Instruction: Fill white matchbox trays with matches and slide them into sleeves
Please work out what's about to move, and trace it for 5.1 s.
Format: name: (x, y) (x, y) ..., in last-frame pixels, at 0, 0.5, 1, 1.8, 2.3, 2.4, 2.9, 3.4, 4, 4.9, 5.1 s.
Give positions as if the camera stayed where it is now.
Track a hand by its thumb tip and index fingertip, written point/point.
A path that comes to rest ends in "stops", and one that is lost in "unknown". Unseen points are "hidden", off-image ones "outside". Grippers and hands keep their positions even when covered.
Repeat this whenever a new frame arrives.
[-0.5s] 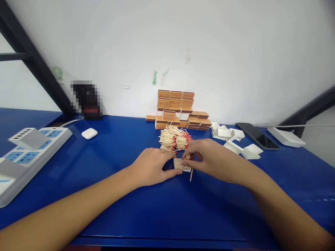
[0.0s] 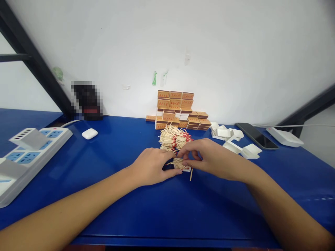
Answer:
right hand: (184, 161)/(181, 162) (182, 164)/(184, 166) (184, 163)/(185, 165) (181, 164)/(187, 168) (190, 169)/(188, 171) (190, 169)/(188, 172) (185, 158)/(186, 161) (189, 160)/(188, 160) (185, 159)/(185, 162) (184, 168)/(186, 169) (184, 167)/(187, 170)

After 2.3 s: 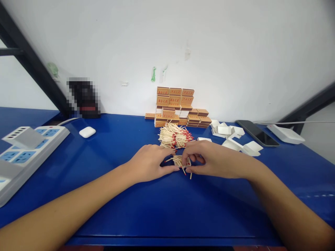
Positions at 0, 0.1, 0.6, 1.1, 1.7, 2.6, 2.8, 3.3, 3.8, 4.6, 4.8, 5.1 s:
left hand: (179, 169)/(174, 159) (179, 169)/(174, 159) (179, 169)/(175, 158) (180, 169)/(175, 157) (179, 168)/(175, 158) (180, 168)/(171, 161) (179, 168)/(173, 160) (179, 169)/(174, 158) (178, 168)/(172, 160) (179, 169)/(175, 156) (178, 168)/(174, 152) (175, 164)/(170, 154)
right hand: (191, 168)/(188, 169) (190, 167)/(188, 171) (185, 156)/(186, 159) (189, 158)/(189, 159) (185, 157)/(185, 161) (184, 166)/(187, 167) (184, 166)/(187, 169) (190, 161)/(196, 165) (189, 162)/(193, 164) (190, 154)/(191, 158) (181, 152)/(181, 156) (191, 149)/(194, 152)

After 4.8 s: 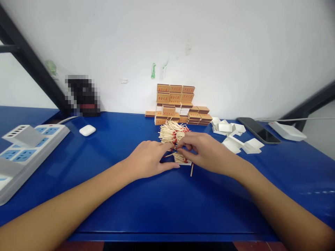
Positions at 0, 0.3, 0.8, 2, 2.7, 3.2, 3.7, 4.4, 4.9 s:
single wooden match: (192, 170) (192, 170) (195, 171) (187, 156) hidden hidden hidden hidden hidden
left hand: (178, 166)/(173, 149) (175, 161)/(170, 152) (170, 156)/(168, 156) (167, 152)/(166, 154) (167, 153)/(166, 153) (167, 153)/(166, 153) (174, 152)/(173, 152) (186, 170)/(177, 154) (181, 167)/(178, 158)
right hand: (181, 150)/(181, 154) (191, 146)/(194, 150) (197, 171)/(196, 173) (190, 156)/(190, 159) (188, 160)/(186, 164) (188, 156)/(186, 160) (183, 147)/(185, 151) (188, 155)/(189, 158) (191, 157)/(184, 157)

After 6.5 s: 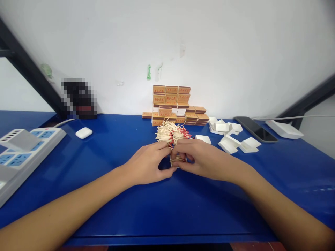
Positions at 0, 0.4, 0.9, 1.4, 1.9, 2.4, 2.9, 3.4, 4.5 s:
white matchbox tray: (178, 162) (177, 162) (177, 162) (177, 159) (177, 159) (178, 164) (181, 168) (179, 166) (175, 160)
small bunch of red-tipped matches: hidden hidden hidden hidden hidden hidden (165, 136) (166, 137) (174, 153)
left hand: (174, 167)/(174, 161) (174, 167)/(174, 161) (174, 168)/(172, 161) (173, 164)/(173, 156) (172, 166)/(171, 157) (173, 171)/(171, 162) (175, 177)/(173, 168) (174, 175)/(171, 167) (173, 167)/(166, 163)
right hand: (179, 163)/(178, 165) (184, 163)/(177, 170) (182, 160)/(181, 162) (184, 155)/(182, 159) (190, 141)/(187, 146) (183, 140)/(179, 137) (164, 141)/(165, 138) (168, 139)/(169, 142) (175, 161)/(174, 161)

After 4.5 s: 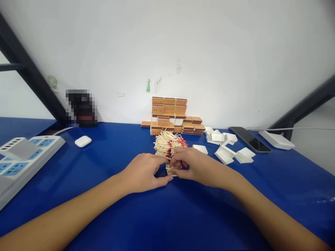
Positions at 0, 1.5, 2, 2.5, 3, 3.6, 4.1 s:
small bunch of red-tipped matches: (172, 163) (176, 168) (174, 168) (175, 169) stops
left hand: (171, 177)/(164, 174) (171, 178)/(168, 169) (171, 176)/(166, 171) (171, 177)/(170, 168) (171, 177)/(168, 170) (171, 177)/(166, 172) (171, 177)/(164, 173)
right hand: (173, 171)/(173, 171) (178, 170)/(175, 170) (174, 170)/(175, 171) (181, 166)/(180, 168) (174, 167)/(176, 169) (175, 170)/(173, 173) (173, 170)/(173, 175)

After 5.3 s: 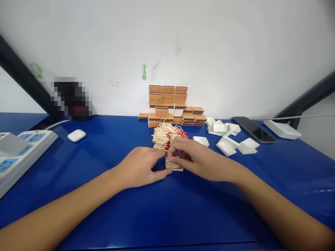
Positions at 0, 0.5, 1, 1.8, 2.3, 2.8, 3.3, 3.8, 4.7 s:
white matchbox tray: (174, 165) (174, 165) (174, 164) (174, 164) (173, 164) (173, 165) (174, 165) (174, 165) (177, 173)
small bunch of red-tipped matches: (174, 162) (175, 162) (175, 162) (174, 162) (172, 162) (172, 163) (173, 163) (174, 163) (176, 172)
left hand: (169, 171)/(163, 166) (170, 171)/(168, 161) (169, 171)/(167, 162) (170, 171)/(165, 164) (170, 171)/(164, 164) (169, 171)/(163, 164) (170, 171)/(164, 164) (170, 172)/(166, 163) (173, 180)/(169, 170)
right hand: (172, 159)/(172, 163) (180, 154)/(180, 159) (183, 163)/(182, 159) (182, 165)/(182, 166) (175, 164)/(177, 167) (174, 165)/(175, 167) (179, 159)/(180, 162) (181, 156)/(185, 161) (183, 159)/(187, 162)

